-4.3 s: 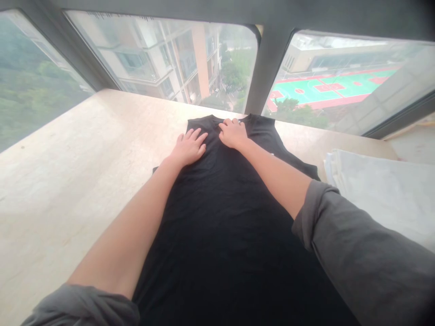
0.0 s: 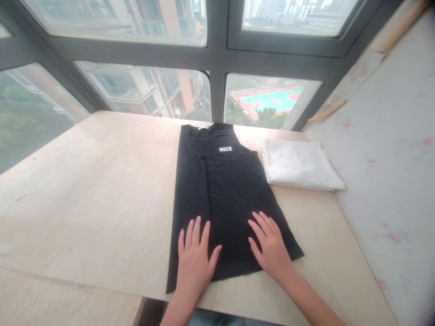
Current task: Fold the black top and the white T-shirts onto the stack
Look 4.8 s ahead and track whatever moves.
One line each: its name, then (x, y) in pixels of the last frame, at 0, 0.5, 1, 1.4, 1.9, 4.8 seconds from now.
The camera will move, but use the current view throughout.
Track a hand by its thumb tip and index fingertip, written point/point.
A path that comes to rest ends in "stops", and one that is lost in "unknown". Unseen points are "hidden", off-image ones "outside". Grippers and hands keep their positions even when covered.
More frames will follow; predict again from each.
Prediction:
black sleeveless top: (223, 201) (213, 203) (210, 206) (206, 206) (193, 206) (203, 201)
left hand: (216, 247)/(211, 226) (187, 247)/(188, 224) (279, 298)/(267, 265) (278, 292)/(271, 277) (207, 282)/(216, 263) unknown
right hand: (256, 237)/(251, 220) (256, 255)/(252, 236) (246, 181)/(243, 172) (250, 163)/(250, 159) (219, 152)/(219, 150) (223, 133)/(225, 129)

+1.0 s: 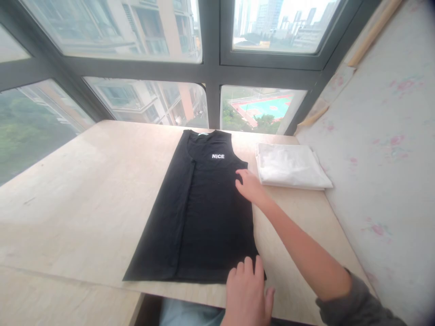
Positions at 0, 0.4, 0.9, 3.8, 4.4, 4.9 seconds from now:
black sleeveless top: (205, 205) (202, 206) (189, 205) (200, 203) (190, 202) (206, 201)
left hand: (270, 291)/(260, 260) (270, 285)/(264, 272) (201, 273)/(210, 256) unknown
right hand: (239, 181)/(237, 173) (244, 165)/(244, 161) (215, 155)/(215, 153) (219, 138)/(221, 134) (200, 259)/(192, 241) (247, 245)/(235, 230)

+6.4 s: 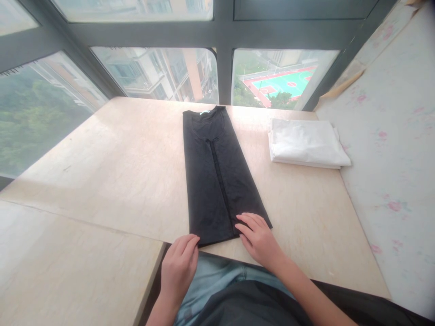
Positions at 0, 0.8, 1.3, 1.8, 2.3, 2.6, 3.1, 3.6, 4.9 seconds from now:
black sleeveless top: (218, 177) (218, 177) (218, 182) (223, 198) (220, 194) (219, 178) stops
left hand: (193, 246)/(199, 239) (191, 250)/(196, 244) (213, 257)/(215, 236) (195, 277)/(212, 269) (173, 245)/(174, 237) (192, 174)/(187, 165) (193, 183)/(185, 175) (192, 211)/(187, 197) (189, 170)/(187, 164)
right hand: (244, 233)/(235, 228) (248, 238)/(239, 229) (258, 257)/(248, 233) (276, 268)/(260, 261) (286, 224)/(278, 216) (246, 163)/(244, 156) (248, 168)/(249, 160) (258, 201)/(258, 189) (245, 159)/(243, 157)

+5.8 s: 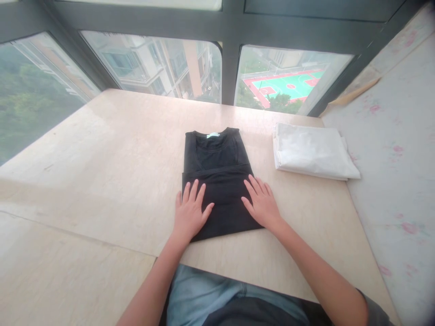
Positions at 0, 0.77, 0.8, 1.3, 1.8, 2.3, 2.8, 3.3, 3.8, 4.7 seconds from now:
black sleeveless top: (219, 185) (228, 210) (228, 210) (234, 223) (234, 241) (229, 194) (227, 194) (231, 194) (238, 221) (240, 225)
left hand: (211, 203)/(206, 184) (209, 266)/(215, 246) (210, 270)/(216, 251) (188, 287)/(204, 282) unknown
right hand: (243, 197)/(243, 180) (265, 246)/(260, 225) (265, 252)/(259, 231) (281, 289)/(260, 273) (313, 287)/(303, 281) (261, 170)/(261, 161) (248, 183)/(246, 169) unknown

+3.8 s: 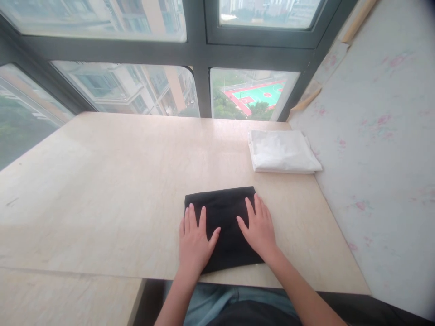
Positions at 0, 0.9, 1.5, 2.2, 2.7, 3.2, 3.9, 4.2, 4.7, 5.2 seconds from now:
black sleeveless top: (224, 226) (226, 230) (266, 180) (278, 143) (279, 143) (283, 145) stops
left hand: (217, 227)/(205, 207) (198, 219)/(197, 213) (233, 167)/(229, 159) (256, 150)/(248, 146) (264, 172)/(273, 160) (219, 171)/(221, 168) (213, 177)/(215, 177) (212, 177)/(215, 176) (242, 210)/(245, 196) (239, 212)/(242, 198)
right hand: (240, 217)/(245, 199) (256, 210)/(256, 204) (307, 162)/(302, 154) (301, 154)/(303, 149) (306, 159)/(304, 155) (281, 151)/(275, 150) (286, 152)/(292, 146) (301, 184)/(314, 174) (244, 211)/(241, 196) (244, 212)/(240, 197)

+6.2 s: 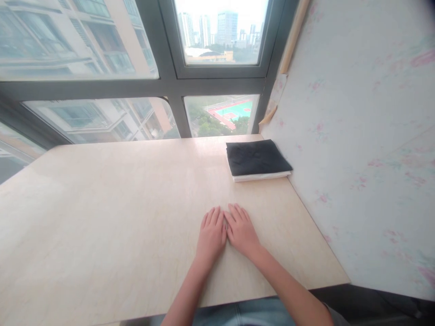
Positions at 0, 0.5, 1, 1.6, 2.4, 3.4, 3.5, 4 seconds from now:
left hand: (223, 226)/(225, 212) (224, 230)/(228, 216) (224, 229)/(228, 215) (224, 229)/(228, 215) (224, 229)/(227, 215) (224, 230)/(228, 216) (223, 229)/(227, 218) (218, 227)/(223, 228)
right hand: (229, 226)/(224, 213) (230, 225)/(225, 213) (232, 224)/(227, 215) (232, 225)/(226, 215) (231, 225)/(226, 215) (232, 225)/(227, 215) (232, 225)/(227, 215) (225, 227)/(221, 229)

